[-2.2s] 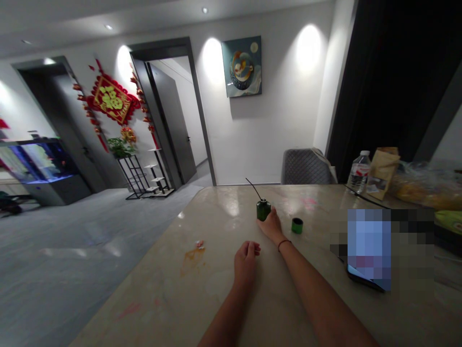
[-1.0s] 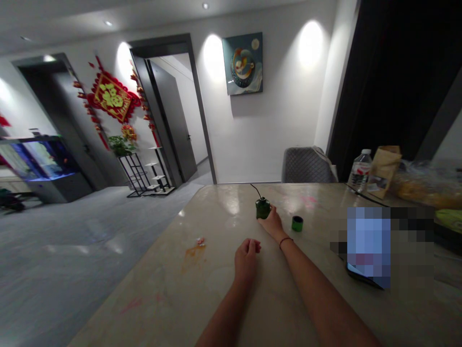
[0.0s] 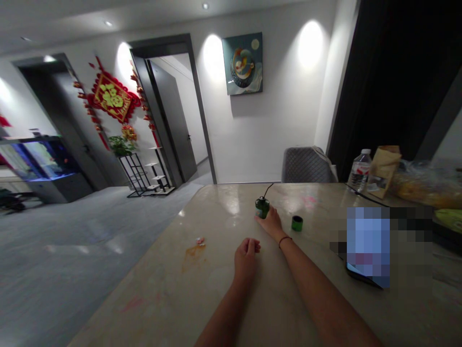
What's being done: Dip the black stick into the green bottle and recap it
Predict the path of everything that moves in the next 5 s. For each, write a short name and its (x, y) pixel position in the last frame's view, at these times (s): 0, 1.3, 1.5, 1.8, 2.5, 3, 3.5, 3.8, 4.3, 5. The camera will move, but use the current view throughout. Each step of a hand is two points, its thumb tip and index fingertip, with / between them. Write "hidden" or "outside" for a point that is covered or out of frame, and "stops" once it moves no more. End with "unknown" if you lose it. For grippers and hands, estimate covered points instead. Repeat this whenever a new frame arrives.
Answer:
green bottle cap: (297, 224) (297, 224) (297, 224) (297, 224) (297, 224) (297, 224) (297, 224) (297, 224) (293, 226) (258, 195)
long thin black stick: hidden (268, 187) (267, 187) (267, 187) (267, 187) (267, 187) (266, 182) (270, 188) (289, 253) (289, 253)
left hand: (253, 239)/(259, 245) (253, 239)/(259, 246) (253, 240)/(259, 245) (257, 243)/(249, 223) (248, 246)/(251, 229) (249, 241)/(245, 258) stops

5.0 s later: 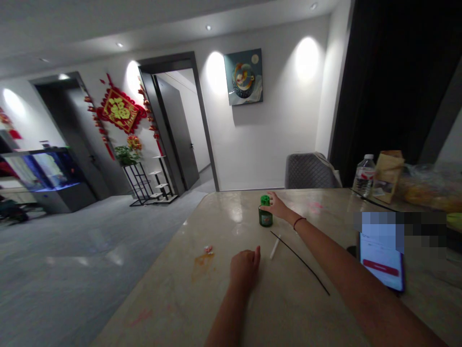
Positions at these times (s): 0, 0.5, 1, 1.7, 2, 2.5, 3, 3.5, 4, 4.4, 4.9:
dark green glass bottle: (266, 217) (263, 235) (262, 242) (262, 241) (263, 241) (263, 242) (263, 243) (260, 241) (254, 239) (258, 236) (265, 230)
green bottle cap: (266, 200) (262, 218) (262, 225) (263, 224) (263, 224) (262, 224) (262, 226) (259, 224) (253, 223) (257, 219) (264, 214)
long thin black stick: (299, 260) (299, 260) (299, 260) (299, 260) (299, 260) (299, 260) (299, 260) (302, 255) (285, 246) (291, 243) (315, 254)
short white stick: (275, 248) (275, 248) (275, 248) (275, 248) (275, 248) (275, 248) (275, 248) (275, 248) (276, 246) (284, 235) (291, 243)
left hand: (258, 247)/(255, 265) (263, 252)/(249, 232) (266, 254)/(256, 234) (266, 252)/(255, 234) (266, 252)/(255, 234) (266, 253)/(255, 235) (266, 254)/(255, 235) (263, 251)/(251, 235) (257, 246)/(247, 243) (258, 248)/(256, 245) (254, 242)/(252, 258)
right hand: (262, 208)/(264, 196) (261, 236)/(259, 221) (272, 218)/(266, 210) (282, 216)/(272, 212) (273, 215)/(268, 208) (280, 218)/(275, 221) (288, 213)/(279, 219) (301, 252)/(291, 237) (274, 243)/(278, 234) (284, 238)/(282, 233) (305, 243)/(304, 252)

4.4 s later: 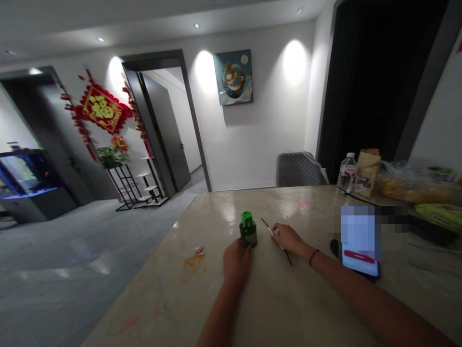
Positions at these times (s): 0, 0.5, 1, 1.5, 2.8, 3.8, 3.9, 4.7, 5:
dark green glass bottle: (248, 235) (255, 229) (255, 229) (255, 229) (253, 230) (266, 241) (269, 243) (280, 262) (280, 275)
green bottle cap: (247, 219) (253, 213) (253, 213) (253, 213) (252, 214) (265, 223) (268, 225) (280, 241) (279, 251)
long thin black stick: (277, 240) (301, 234) stops
short white stick: (273, 233) (287, 235) stops
left hand: (248, 248)/(247, 244) (243, 241)/(242, 257) (252, 251)/(248, 266) (250, 245)/(238, 258) (239, 239)/(248, 243) (247, 242)/(252, 244) (252, 246)/(257, 249) (258, 296)/(256, 307) (258, 296)/(255, 303)
right hand: (274, 236)/(272, 231) (293, 239)/(292, 248) (288, 243)/(287, 251) (281, 241)/(296, 246) (254, 218)/(258, 211) (260, 232)/(262, 226) (263, 236)/(264, 230) (275, 255)/(274, 244) (274, 269)/(273, 253)

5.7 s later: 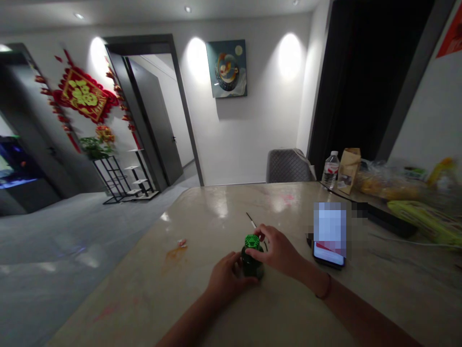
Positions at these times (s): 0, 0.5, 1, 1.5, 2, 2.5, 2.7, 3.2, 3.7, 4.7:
green bottle cap: (252, 243) (253, 246) (252, 246) (252, 246) (253, 246) (252, 244) (252, 245) (252, 246) (251, 243) (269, 235)
right hand: (249, 252)/(255, 240) (252, 255)/(248, 227) (261, 254)/(255, 237) (255, 260)/(246, 232) (262, 258)/(250, 235) (251, 264)/(248, 233) (259, 263)/(251, 233) (255, 269)/(248, 244) (247, 259)/(245, 241) (265, 245)/(266, 233)

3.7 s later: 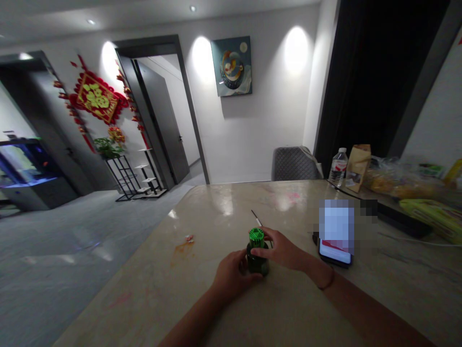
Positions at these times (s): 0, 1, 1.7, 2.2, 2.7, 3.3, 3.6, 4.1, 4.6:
green bottle cap: (256, 238) (274, 230) (285, 236) (286, 233) (285, 232) (281, 226) (284, 224) (280, 220) (280, 220)
right hand: (252, 253)/(250, 236) (270, 240)/(271, 229) (288, 247)/(283, 235) (289, 242)/(287, 227) (282, 237)/(284, 228) (280, 231)/(284, 216) (284, 230)/(288, 214) (271, 239)/(270, 232) (282, 229)/(280, 219)

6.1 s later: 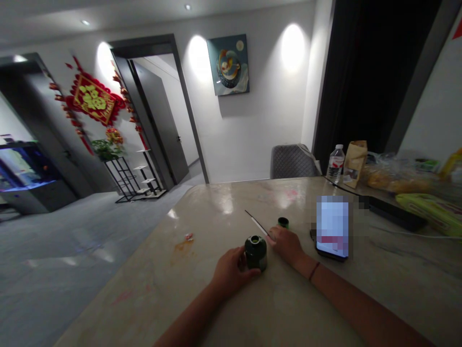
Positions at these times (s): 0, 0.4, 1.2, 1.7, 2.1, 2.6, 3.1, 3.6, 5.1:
long thin black stick: (261, 227) (258, 236) (258, 236) (258, 236) (258, 236) (258, 236) (258, 236) (252, 241) (283, 208)
short white stick: (260, 227) (262, 230) (263, 218) (260, 233) (255, 239) (255, 242) hidden hidden hidden
right hand: (269, 236)/(270, 235) (268, 240)/(268, 241) (278, 212)/(272, 209) (265, 228)/(259, 226) (254, 237)/(253, 237) (256, 240)/(253, 243) (269, 231)/(271, 233) (275, 246)/(278, 249) (304, 179)/(303, 179)

